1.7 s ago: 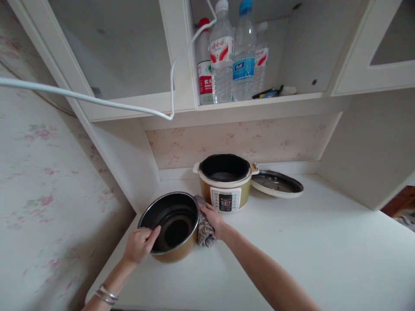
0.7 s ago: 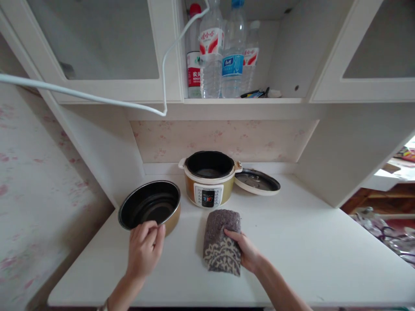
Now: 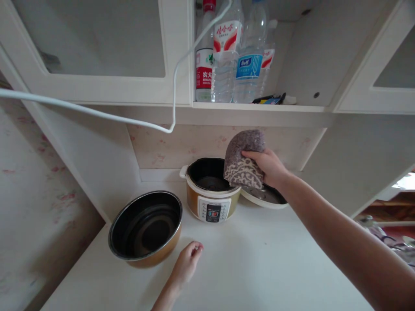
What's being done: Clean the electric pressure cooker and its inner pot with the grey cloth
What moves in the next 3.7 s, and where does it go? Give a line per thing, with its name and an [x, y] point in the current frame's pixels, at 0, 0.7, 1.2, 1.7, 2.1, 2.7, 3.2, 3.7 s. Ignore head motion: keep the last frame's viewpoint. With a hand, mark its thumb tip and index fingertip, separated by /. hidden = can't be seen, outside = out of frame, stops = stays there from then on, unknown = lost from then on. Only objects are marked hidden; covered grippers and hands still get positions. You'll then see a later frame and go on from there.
grey patterned cloth: [244, 160] [208, 176] [214, 180] [218, 177] [229, 175] [225, 172] [219, 182] [220, 167]
left hand: [203, 247]/[205, 250] [204, 247]/[206, 251] [211, 195]/[213, 195] [221, 187]/[219, 173] [234, 176]/[234, 177] [232, 163]/[229, 165] [210, 185]/[214, 184] [216, 177]/[222, 177]
right hand: [242, 153]/[242, 148] [198, 160]/[199, 160] [206, 184]/[204, 181] [222, 181]/[214, 174] [280, 240]/[276, 238] [277, 244]/[271, 244] stops

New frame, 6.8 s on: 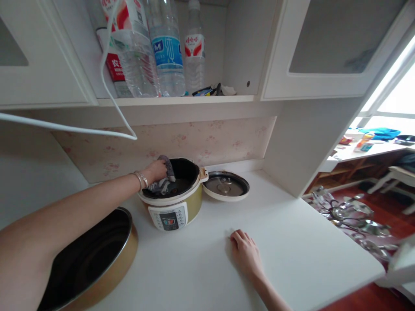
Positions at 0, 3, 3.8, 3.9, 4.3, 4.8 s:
grey patterned cloth: [165, 177] [165, 179] [161, 174] [161, 173] [187, 181] [221, 245]
left hand: [171, 180]/[168, 181] [168, 178]/[168, 181] [157, 158]/[156, 157] [154, 158]/[154, 156] [172, 172]/[174, 172] [227, 247]/[226, 242]

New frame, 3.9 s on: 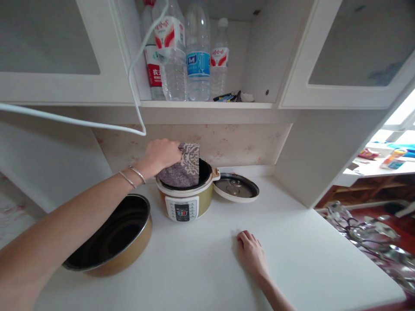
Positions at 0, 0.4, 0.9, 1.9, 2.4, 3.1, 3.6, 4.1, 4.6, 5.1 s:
grey patterned cloth: [182, 167] [209, 173] [233, 233] [208, 267] stops
gold inner pot with black lining: [112, 235] [112, 235] [112, 235] [111, 235] [125, 202] [144, 156] [160, 162] [173, 167] [183, 171] [182, 173]
left hand: [176, 153]/[176, 151] [196, 166]/[195, 166] [237, 240]/[235, 237] [143, 300]/[156, 276] [146, 299]/[159, 286] [147, 300]/[158, 288] [149, 299]/[158, 289] stops

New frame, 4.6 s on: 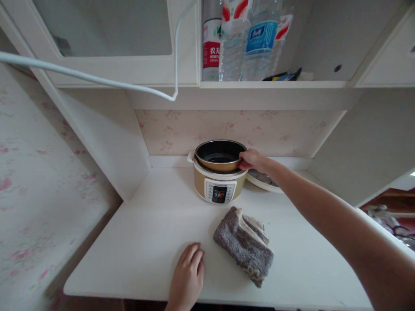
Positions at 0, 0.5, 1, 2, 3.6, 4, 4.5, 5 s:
white and brown cooker lid: [263, 180] [268, 178] [270, 178] [281, 200] hidden [248, 153] [224, 155] [222, 155]
left hand: [198, 260]/[205, 253] [199, 259]/[205, 252] [200, 259]/[206, 252] [263, 209]/[263, 197] [232, 209]/[233, 208] [199, 227]/[203, 228] stops
right hand: [237, 158]/[237, 159] [284, 170]/[282, 171] [282, 182]/[280, 181] [302, 203]/[301, 202] unknown

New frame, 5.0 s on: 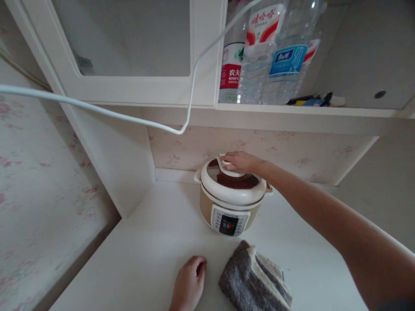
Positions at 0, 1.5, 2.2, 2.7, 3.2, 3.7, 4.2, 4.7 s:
grey patterned cloth: [255, 280] [255, 280] [255, 280] [255, 280] [264, 299] [245, 284] [169, 148] [212, 161]
right hand: [224, 167]/[221, 162] [224, 163]/[225, 162] [223, 163]/[225, 162] [236, 169]/[238, 158] [292, 262]/[288, 260] [289, 269]/[284, 267] [284, 267]/[279, 265] [284, 264]/[278, 264]

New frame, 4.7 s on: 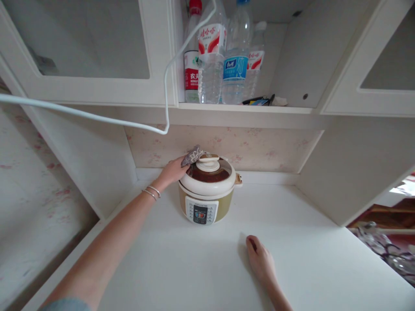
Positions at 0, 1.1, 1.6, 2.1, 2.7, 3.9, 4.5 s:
grey patterned cloth: [191, 157] [230, 161] [202, 137] [191, 147] [225, 157] hidden [221, 153]
left hand: [189, 166]/[191, 158] [232, 163]/[235, 160] [199, 132]/[199, 126] [200, 147]/[195, 147] [219, 155]/[229, 153] unknown

